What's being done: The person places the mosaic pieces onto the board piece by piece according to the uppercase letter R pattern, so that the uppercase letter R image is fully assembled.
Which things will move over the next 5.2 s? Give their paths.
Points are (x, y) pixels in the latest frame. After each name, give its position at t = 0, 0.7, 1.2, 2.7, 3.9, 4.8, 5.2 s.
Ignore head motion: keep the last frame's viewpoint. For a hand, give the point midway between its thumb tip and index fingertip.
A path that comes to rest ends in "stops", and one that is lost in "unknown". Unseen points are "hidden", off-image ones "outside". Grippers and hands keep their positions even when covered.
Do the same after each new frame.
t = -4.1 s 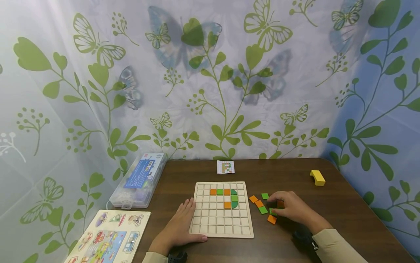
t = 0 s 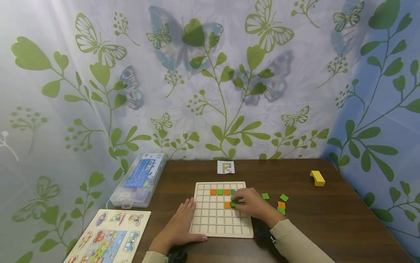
green square mosaic tile: (234, 203) (220, 205) stops
right hand: (236, 204) (221, 207) (221, 207) (236, 200) (268, 198) stops

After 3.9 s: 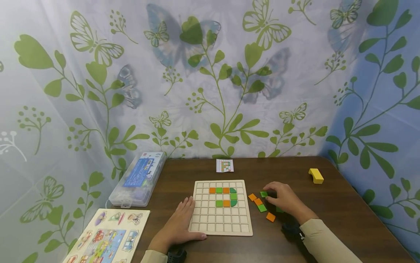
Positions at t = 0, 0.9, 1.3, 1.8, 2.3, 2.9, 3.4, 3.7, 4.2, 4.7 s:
green square mosaic tile: (264, 194) (264, 194) (264, 194) (263, 194) (257, 193) (232, 194) (214, 196) stops
right hand: (267, 195) (266, 196) (267, 196) (266, 197) (259, 195) (234, 196) (216, 199) stops

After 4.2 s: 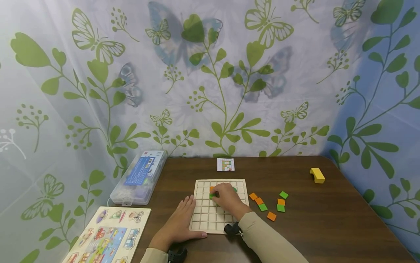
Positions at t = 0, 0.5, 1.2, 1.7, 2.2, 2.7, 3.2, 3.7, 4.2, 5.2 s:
right hand: (214, 198) (214, 198) (219, 196) (244, 199) (268, 209) (275, 215) (275, 216) (275, 220) stops

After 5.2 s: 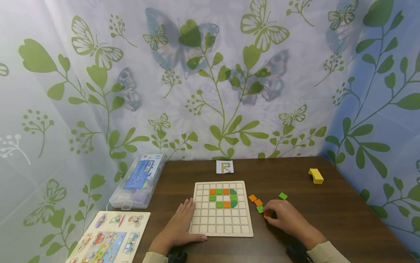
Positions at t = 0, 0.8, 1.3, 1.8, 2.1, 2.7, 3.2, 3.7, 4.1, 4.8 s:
orange square mosaic tile: (267, 214) (255, 209) (233, 205) (217, 203) (212, 205) stops
right hand: (268, 216) (255, 210) (234, 208) (217, 204) (213, 205) (212, 207) (214, 206) (217, 206) (223, 204) (252, 198)

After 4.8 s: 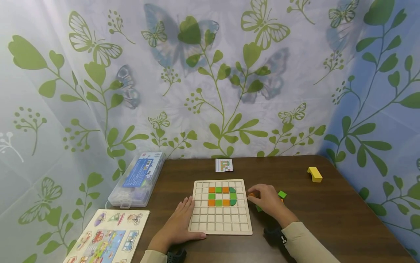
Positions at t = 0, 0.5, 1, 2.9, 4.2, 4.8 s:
green square mosaic tile: (282, 194) hidden hidden (281, 193) (260, 194) (231, 201)
right hand: (252, 196) (277, 193) (281, 193) (284, 195) (263, 194) (231, 203)

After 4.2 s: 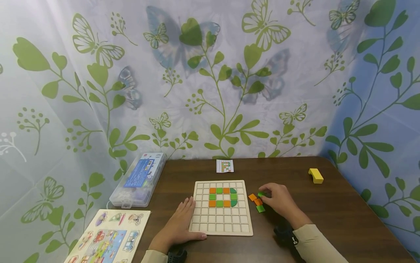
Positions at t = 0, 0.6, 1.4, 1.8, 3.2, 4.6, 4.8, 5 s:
green square mosaic tile: (261, 194) (231, 202) (212, 210) stops
right hand: (264, 195) (232, 203) (213, 213) (213, 213) (244, 197) (259, 200) unknown

